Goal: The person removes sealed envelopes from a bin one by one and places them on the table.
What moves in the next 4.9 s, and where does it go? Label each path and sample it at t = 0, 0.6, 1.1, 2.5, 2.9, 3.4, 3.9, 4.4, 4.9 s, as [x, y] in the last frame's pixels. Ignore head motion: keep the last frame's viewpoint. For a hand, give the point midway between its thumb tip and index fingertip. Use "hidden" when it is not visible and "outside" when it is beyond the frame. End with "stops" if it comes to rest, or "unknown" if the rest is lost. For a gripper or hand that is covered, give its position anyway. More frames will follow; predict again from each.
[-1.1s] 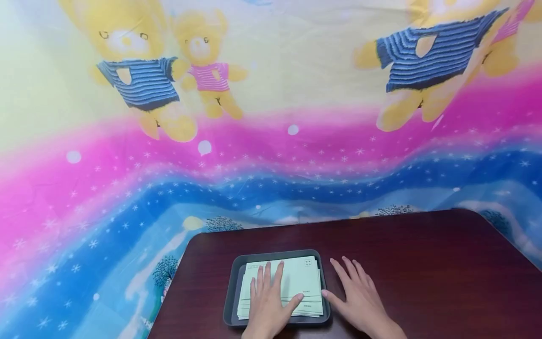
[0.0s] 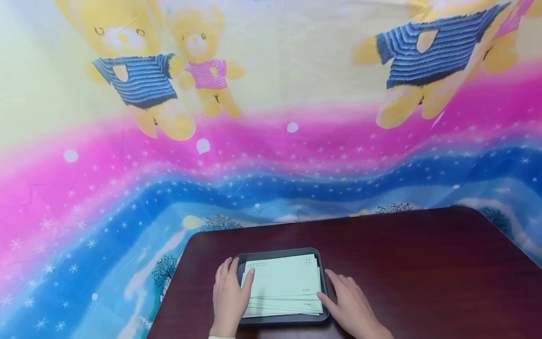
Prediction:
dark gray plastic tray: [277, 287] [278, 287] [278, 288] [278, 288] [279, 292] [279, 297] [278, 300] [278, 304] [277, 305]
left hand: [247, 265] [236, 276] [233, 282] [229, 288] [229, 291] [228, 297] [227, 301] stops
right hand: [325, 284] [326, 289] [327, 294] [324, 299] [328, 309] [327, 315] [327, 314] [327, 320] [327, 323]

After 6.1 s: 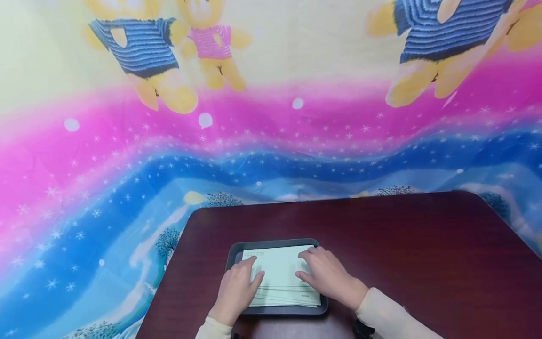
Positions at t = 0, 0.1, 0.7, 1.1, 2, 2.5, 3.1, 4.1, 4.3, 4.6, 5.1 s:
pale green envelope: [278, 267] [278, 267] [278, 267] [278, 267] [276, 268] [275, 270] [285, 271] [320, 258] [326, 255] [334, 252] [354, 252]
left hand: [261, 265] [263, 265] [270, 263] [273, 262] [275, 265] [277, 265] [277, 265] [288, 263] [291, 263] [298, 262] [303, 264]
right hand: [301, 267] [301, 266] [301, 267] [301, 268] [297, 265] [296, 256] [304, 252] [337, 239] [345, 239] [355, 238] [376, 239]

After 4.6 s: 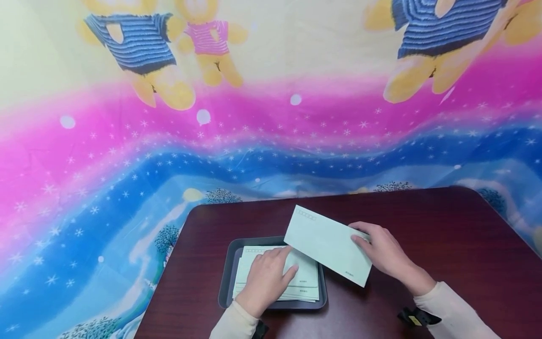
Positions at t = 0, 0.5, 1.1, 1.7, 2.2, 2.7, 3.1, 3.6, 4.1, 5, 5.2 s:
pale green envelope: [330, 245] [349, 245] [372, 245] [386, 245] [396, 249] [398, 253] [398, 253] [400, 249] [407, 246] [421, 241] [423, 240]
left hand: [296, 258] [302, 260] [311, 262] [322, 266] [331, 272] [333, 273] [334, 274] [336, 271] [339, 269] [353, 270] [356, 271]
right hand: [353, 233] [374, 234] [398, 236] [412, 236] [428, 241] [427, 245] [410, 248] [397, 254] [406, 254] [422, 245] [423, 243]

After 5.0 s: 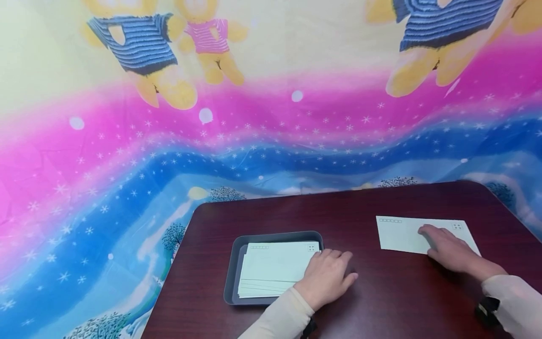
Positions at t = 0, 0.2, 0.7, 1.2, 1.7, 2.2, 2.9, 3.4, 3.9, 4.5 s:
pale green envelope: [426, 236] [429, 235] [434, 228] [438, 225] [442, 224] stops
left hand: [357, 266] [360, 266] [366, 267] [371, 265] [374, 267] [372, 267] [367, 263] [360, 261] [350, 261] [338, 263]
right hand: [427, 240] [429, 238] [437, 232] [444, 229] [449, 226] [452, 225] [448, 224] [430, 219] [407, 226] [382, 240]

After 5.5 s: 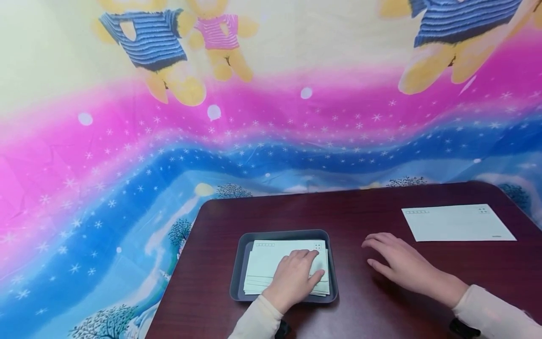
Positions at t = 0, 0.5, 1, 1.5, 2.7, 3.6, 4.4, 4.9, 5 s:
left hand: [322, 263] [312, 263] [301, 263] [294, 262] [283, 259] stops
right hand: [368, 255] [357, 263] [344, 268] [331, 267] [308, 264] [308, 262] [306, 260] [305, 248] [305, 247]

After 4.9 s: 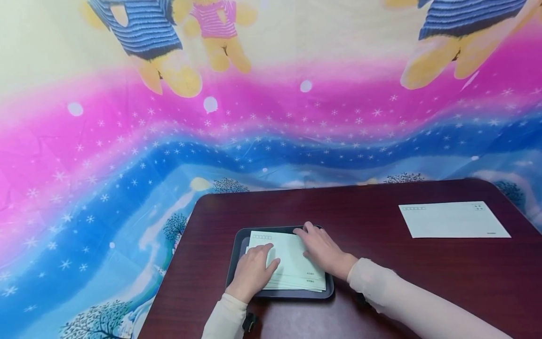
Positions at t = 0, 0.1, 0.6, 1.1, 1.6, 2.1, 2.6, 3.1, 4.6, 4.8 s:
pale green envelope: [286, 254] [286, 254] [286, 253] [288, 250] [290, 245] [294, 241] [302, 238] [310, 235] [346, 226] [351, 224]
left hand: [278, 254] [277, 254] [276, 253] [274, 250] [275, 248] [276, 246] [280, 247] [289, 247] [309, 249] unknown
right hand: [302, 244] [302, 243] [301, 238] [303, 234] [306, 229] [311, 225] [319, 224] [329, 220] [370, 212] [376, 211]

